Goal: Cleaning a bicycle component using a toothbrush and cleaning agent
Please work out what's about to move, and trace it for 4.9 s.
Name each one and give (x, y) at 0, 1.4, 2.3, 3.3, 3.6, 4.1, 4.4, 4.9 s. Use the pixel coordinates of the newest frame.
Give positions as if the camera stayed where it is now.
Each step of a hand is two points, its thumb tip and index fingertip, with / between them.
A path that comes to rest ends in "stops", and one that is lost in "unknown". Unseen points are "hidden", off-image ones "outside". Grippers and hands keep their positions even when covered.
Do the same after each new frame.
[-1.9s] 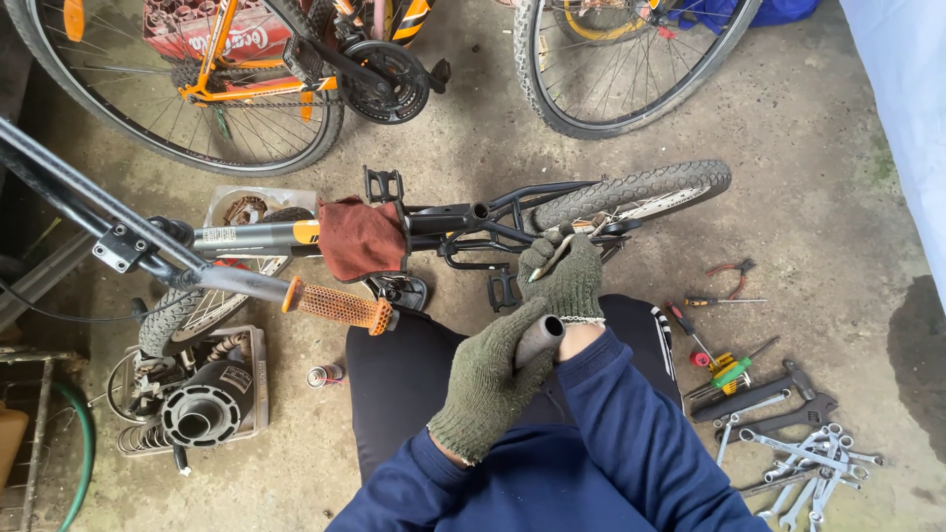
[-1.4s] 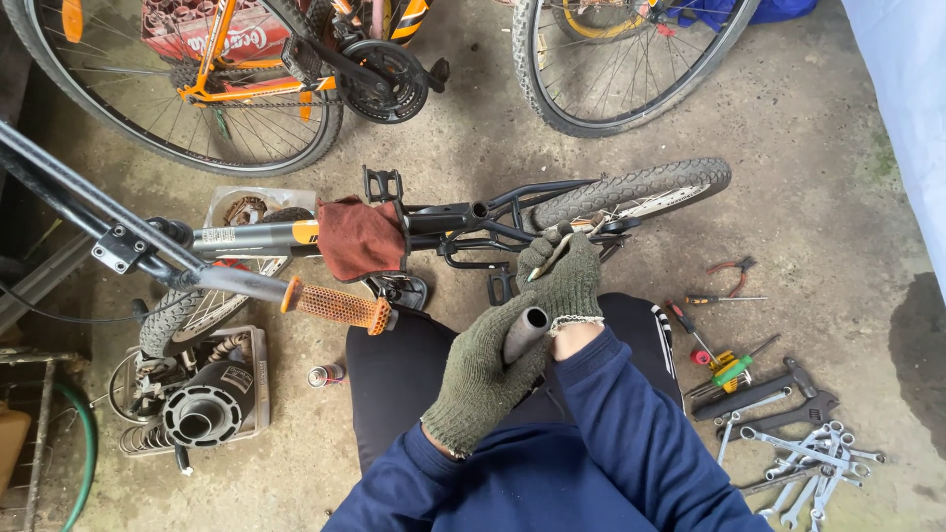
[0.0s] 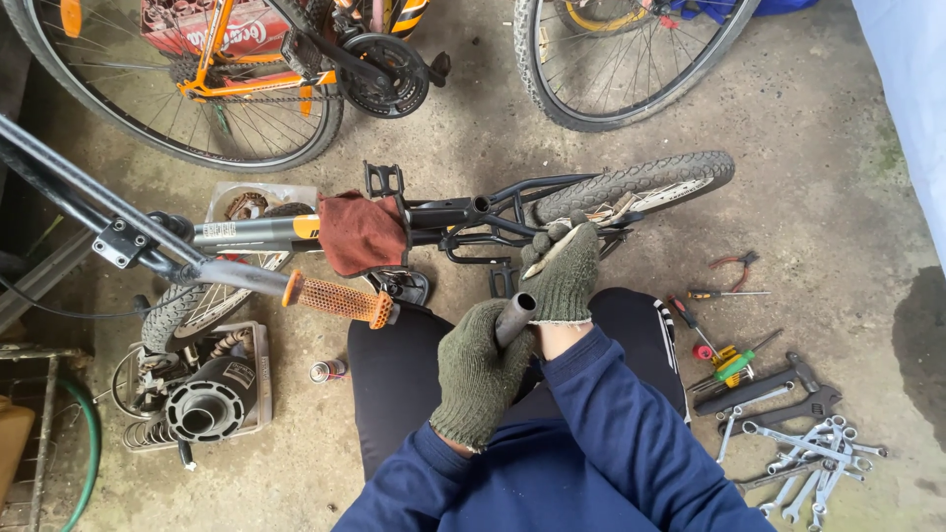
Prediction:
gray metal seat post: (508, 328) (511, 344) (489, 376) (498, 397) (490, 397) (483, 401) (482, 400) (492, 389)
green and white toothbrush: (551, 253) (555, 254) (537, 326) (562, 333) (568, 331) (559, 380) (555, 373) (584, 292)
left hand: (531, 333)/(516, 311) (551, 354)/(522, 325) (479, 322)/(496, 279) (475, 334)/(514, 306) (466, 340)/(506, 304) (462, 358)/(487, 314) (459, 358)/(485, 316) (521, 396)/(517, 326)
right hand: (556, 227)/(555, 228) (549, 227)/(551, 230) (521, 332)/(518, 306) (544, 339)/(541, 309) (549, 333)/(543, 306) (533, 390)/(525, 362) (531, 382)/(522, 358) (572, 304)/(566, 285)

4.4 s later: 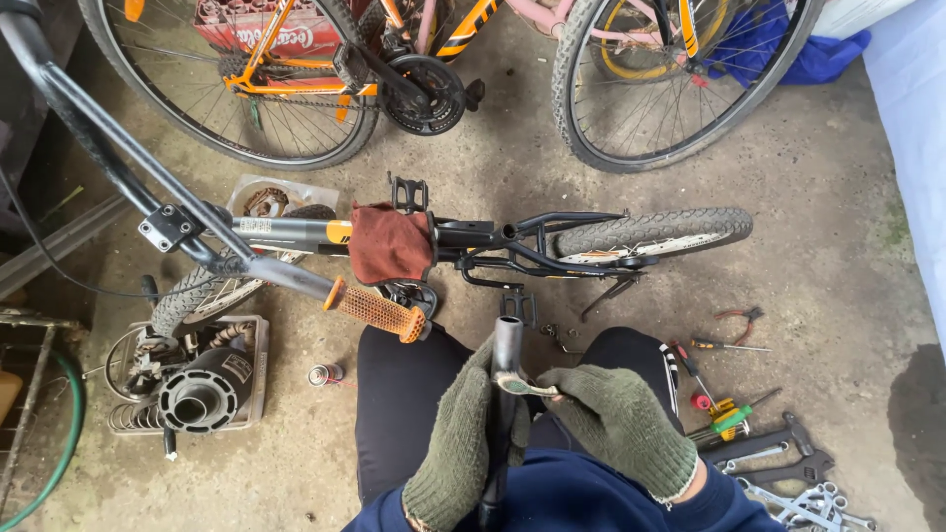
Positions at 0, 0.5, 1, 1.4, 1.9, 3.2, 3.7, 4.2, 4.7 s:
gray metal seat post: (500, 417) (513, 406) (498, 386) (480, 386) (499, 409) (504, 425) (498, 405) (481, 395) (498, 402)
green and white toothbrush: (573, 398) (607, 322) (649, 379) (655, 390) (625, 414) (598, 409) (598, 393) (644, 389) (620, 407)
left hand: (484, 372)/(509, 334) (544, 417)/(541, 348) (513, 417)/(520, 347) (511, 411)/(525, 359) (530, 428)/(565, 394) (537, 453)/(537, 411) (537, 429)/(526, 390) (524, 422)/(513, 379) (543, 432)/(534, 385)
right hand: (549, 404)/(542, 380) (595, 333)/(590, 314) (650, 400)/(634, 367) (657, 410)/(640, 388) (600, 425)/(610, 430) (611, 410)/(602, 392) (607, 357)/(591, 404) (703, 343)/(680, 381) (661, 365)/(636, 396)

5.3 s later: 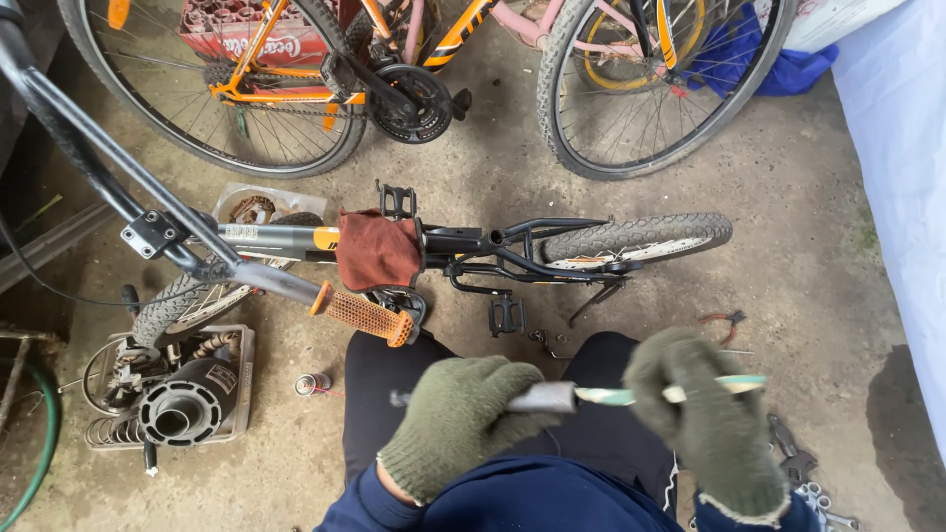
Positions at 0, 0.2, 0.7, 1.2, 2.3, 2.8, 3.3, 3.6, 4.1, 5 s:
gray metal seat post: (503, 399) (497, 390) (513, 388) (501, 384) (518, 404) (503, 392) (510, 386) (515, 388) (505, 377) (503, 375)
green and white toothbrush: (628, 396) (670, 387) (653, 388) (685, 385) (680, 413) (699, 401) (655, 389) (663, 378) (642, 377) (633, 392)
left hand: (555, 425)/(539, 384) (538, 414)/(523, 371) (566, 415)/(553, 370) (543, 407)/(532, 363) (560, 430)/(556, 383) (548, 418)/(538, 374) (544, 411)/(549, 359) (548, 415)/(552, 360) (521, 404)/(540, 347) (517, 401)/(537, 343)
right hand: (669, 347)/(643, 375) (730, 344)/(690, 380) (699, 340)/(666, 375) (740, 338)/(700, 383) (738, 371)/(689, 416) (758, 360)/(714, 396) (657, 399)/(644, 330) (662, 374)/(635, 364) (653, 361)/(619, 363) (639, 389)/(617, 348)

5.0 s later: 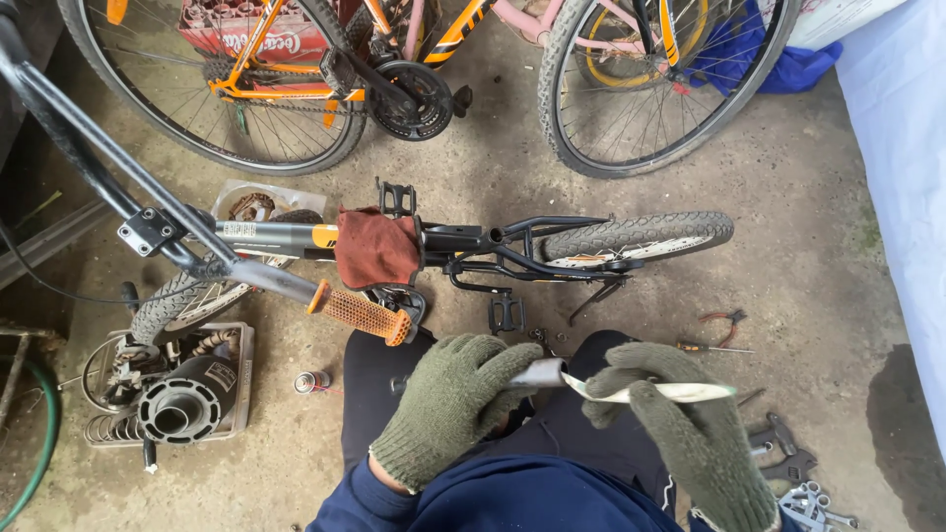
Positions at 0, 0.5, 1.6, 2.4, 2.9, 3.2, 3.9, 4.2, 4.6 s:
gray metal seat post: (500, 377) (489, 372) (504, 399) (508, 421) (504, 424) (508, 426) (511, 423) (508, 423) (501, 430)
green and white toothbrush: (630, 395) (667, 383) (553, 409) (593, 370) (577, 395) (586, 386) (587, 404) (590, 377) (576, 412)
left hand: (514, 403)/(533, 345) (518, 391)/(530, 339) (503, 328)/(524, 344) (449, 347)/(526, 331) (449, 355)/(534, 350) (457, 363)/(538, 379) (463, 366)/(537, 345) (458, 368)/(534, 367) (446, 374)/(528, 350)
right hand: (636, 391)/(614, 350) (694, 385)/(669, 326) (559, 504)/(538, 420) (589, 377)/(580, 348) (582, 414)/(560, 386) (591, 402)/(566, 378) (591, 416)/(573, 396) (590, 402)/(574, 373) (583, 426)/(564, 403)

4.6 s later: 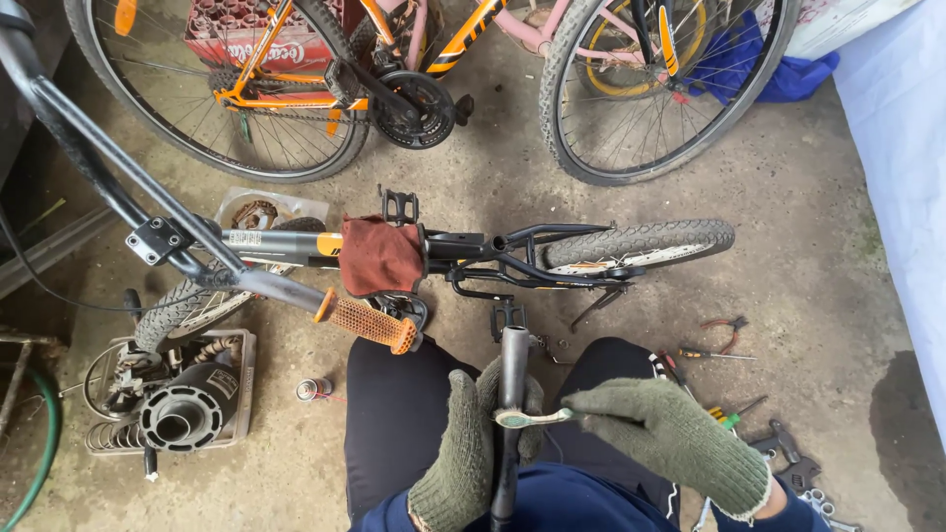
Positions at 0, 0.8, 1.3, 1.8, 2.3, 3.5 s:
gray metal seat post: (508, 432) (519, 435) (515, 435) (520, 435) (525, 429) (484, 381)
green and white toothbrush: (582, 415) (602, 366) (588, 410) (607, 365) (600, 389) (605, 361)
left hand: (455, 375)/(535, 353) (479, 379)/(546, 356) (473, 380)/(536, 355) (479, 380)/(547, 354) (477, 389)/(547, 348) (504, 396)/(504, 334)
right hand: (589, 429)/(570, 406) (601, 387)/(591, 354) (598, 430)/(575, 408) (609, 385)/(598, 356) (597, 403)/(577, 374) (611, 382)/(598, 353)

